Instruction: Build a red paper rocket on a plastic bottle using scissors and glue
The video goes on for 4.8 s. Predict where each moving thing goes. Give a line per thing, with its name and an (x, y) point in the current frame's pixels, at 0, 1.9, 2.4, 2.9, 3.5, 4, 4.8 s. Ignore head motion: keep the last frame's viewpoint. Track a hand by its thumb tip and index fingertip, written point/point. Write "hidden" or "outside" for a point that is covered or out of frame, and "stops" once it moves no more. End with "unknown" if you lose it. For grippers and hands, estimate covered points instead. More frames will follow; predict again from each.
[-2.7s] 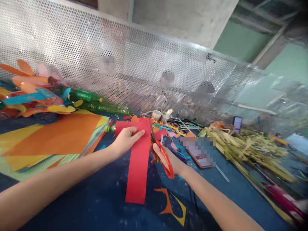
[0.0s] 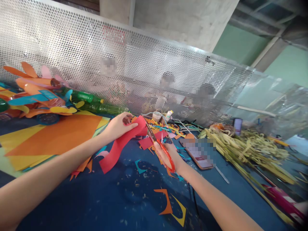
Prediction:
red paper strip: (120, 142) hidden hidden hidden (105, 128) (111, 121) (116, 116)
scissors with red and yellow handles: (158, 145) hidden (154, 153) (154, 150) (154, 150) stops

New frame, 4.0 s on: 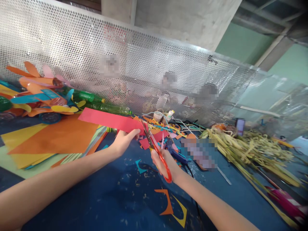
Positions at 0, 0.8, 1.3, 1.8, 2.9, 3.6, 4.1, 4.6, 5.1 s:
red paper strip: (112, 121) (117, 116) (116, 113) (119, 115) (124, 118) (135, 130) (135, 164) (134, 180) (139, 157)
scissors with red and yellow handles: (154, 148) (154, 148) (154, 150) hidden (154, 148) (162, 143) (161, 141) (161, 143) (161, 145)
left hand: (139, 128)/(138, 133) (135, 121)/(134, 128) (136, 123)/(135, 130) (139, 126)/(137, 137) (139, 127)/(136, 138) (140, 128)/(142, 125) (136, 125)/(141, 148) (150, 152)/(150, 153) (143, 132)/(143, 133)
right hand: (150, 151)/(157, 160) (149, 153)/(158, 160) (149, 153)/(148, 167) unknown

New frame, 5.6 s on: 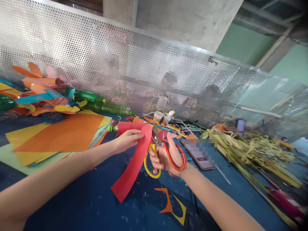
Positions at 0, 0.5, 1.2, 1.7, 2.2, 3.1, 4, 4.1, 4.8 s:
red paper strip: (136, 164) (140, 156) (143, 159) (147, 160) (147, 157) (147, 148) (142, 151) (142, 151) (139, 154)
scissors with red and yellow handles: (160, 146) (159, 147) (158, 147) (159, 147) (162, 143) (168, 137) (161, 144) (161, 145) (159, 146)
left hand: (145, 136)/(146, 136) (144, 130)/(145, 132) (146, 132)/(149, 134) (147, 133)/(149, 136) (145, 131)/(146, 132) (146, 143)/(148, 143) (149, 131)/(148, 131) (148, 132)/(148, 132) (149, 132)/(149, 136)
right hand: (170, 134)/(156, 154) (155, 142)/(155, 155) (155, 144)/(152, 154) (154, 146)/(153, 157) unknown

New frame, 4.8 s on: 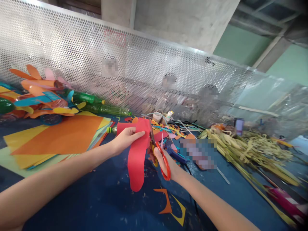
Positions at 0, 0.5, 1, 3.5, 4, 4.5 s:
red paper strip: (138, 155) (138, 155) (142, 156) (126, 144) (120, 141) (132, 135)
left hand: (147, 133)/(148, 137) (147, 133)/(148, 138) (150, 134)/(150, 138) (141, 127)/(141, 133) (137, 126)/(137, 121) (152, 143)/(151, 143)

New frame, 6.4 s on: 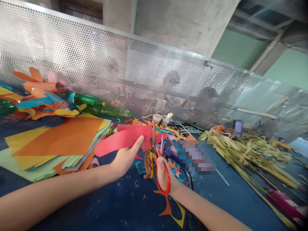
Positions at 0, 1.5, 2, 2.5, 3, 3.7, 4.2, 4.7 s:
red paper strip: (123, 139) (127, 126) (125, 123) (124, 121) (124, 120) (129, 124) stops
scissors with red and yellow handles: (156, 158) hidden hidden (153, 150) (153, 151) (153, 152) (153, 152) (153, 150)
left hand: (141, 137)/(141, 149) (137, 129)/(138, 131) (135, 124)/(138, 125) (133, 123)/(134, 124) (132, 122)/(133, 123) (139, 129)/(139, 129) stops

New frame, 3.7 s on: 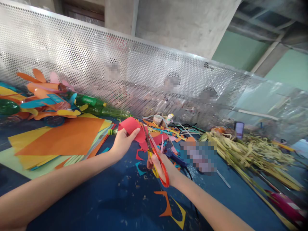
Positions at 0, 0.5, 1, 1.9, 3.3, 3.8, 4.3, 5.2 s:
red paper strip: (130, 124) (130, 125) (131, 125) (143, 141) (149, 143) (152, 151) (154, 148) (148, 138)
scissors with red and yellow handles: (154, 153) (154, 153) (154, 150) (155, 152) (160, 162) stops
left hand: (140, 129)/(140, 129) (140, 130)/(140, 130) (140, 129)/(139, 130) (149, 154)/(146, 131) (151, 148)/(155, 144) (153, 154)/(157, 151) (152, 159)/(154, 156) (149, 151)/(150, 149)
right hand: (150, 156)/(149, 167) (152, 155)/(150, 164) (149, 154)/(157, 163) (157, 154)/(159, 150) (151, 150)/(155, 155) (158, 142)/(157, 143) (161, 140)/(161, 141) (149, 151)/(152, 152)

